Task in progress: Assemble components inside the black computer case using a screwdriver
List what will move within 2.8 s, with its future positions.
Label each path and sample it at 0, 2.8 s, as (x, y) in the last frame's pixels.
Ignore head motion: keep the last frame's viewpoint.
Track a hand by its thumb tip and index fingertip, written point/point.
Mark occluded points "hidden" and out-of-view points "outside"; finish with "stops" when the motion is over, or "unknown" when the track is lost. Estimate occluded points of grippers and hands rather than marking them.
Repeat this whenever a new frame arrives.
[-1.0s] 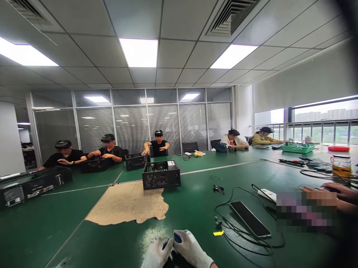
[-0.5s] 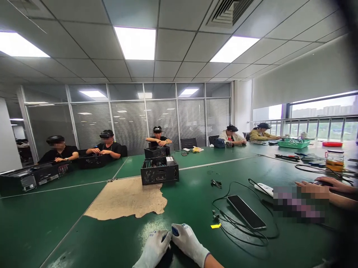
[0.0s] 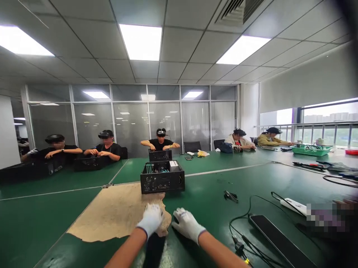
black computer case with blue fan: (162, 178) (163, 191)
left hand: (162, 213)/(162, 214) (160, 191)/(156, 198)
right hand: (175, 222)/(174, 215) (177, 194)/(173, 189)

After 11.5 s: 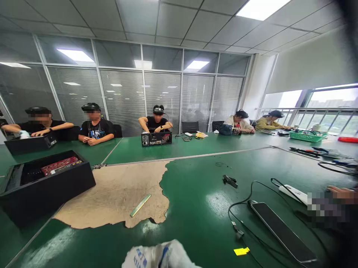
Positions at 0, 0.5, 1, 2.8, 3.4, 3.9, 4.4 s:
green RAM stick: (140, 205) (144, 206) (149, 207) hidden hidden hidden hidden

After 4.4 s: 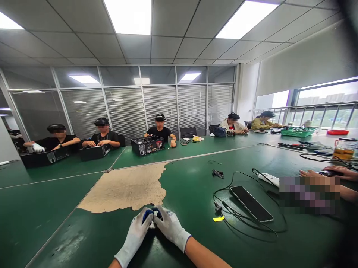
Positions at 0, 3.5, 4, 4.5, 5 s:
black computer case with red card and silver power supply: (148, 145) (156, 210) (82, 214) outside outside
left hand: (149, 219)/(152, 214) (151, 229)/(149, 220) unknown

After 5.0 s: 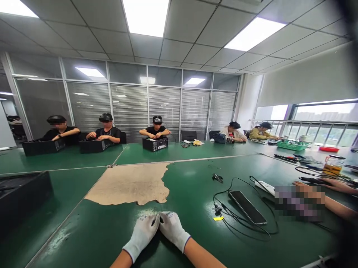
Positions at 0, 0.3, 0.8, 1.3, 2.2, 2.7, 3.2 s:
black computer case with perforated rear panel: (155, 144) (155, 144) (155, 144) (155, 144) (155, 144) (155, 159) (157, 164)
left hand: (156, 219)/(156, 222) (157, 219)/(159, 223) (157, 214)/(156, 225) (167, 207)/(169, 211) (167, 209)/(169, 212) (174, 217)/(172, 222) (181, 230)/(176, 232)
right hand: (160, 220)/(159, 223) (162, 221)/(160, 224) (158, 225)/(157, 226) (170, 207)/(168, 211) (168, 208)/(167, 213) (154, 171)/(155, 168) (151, 164)/(155, 161)

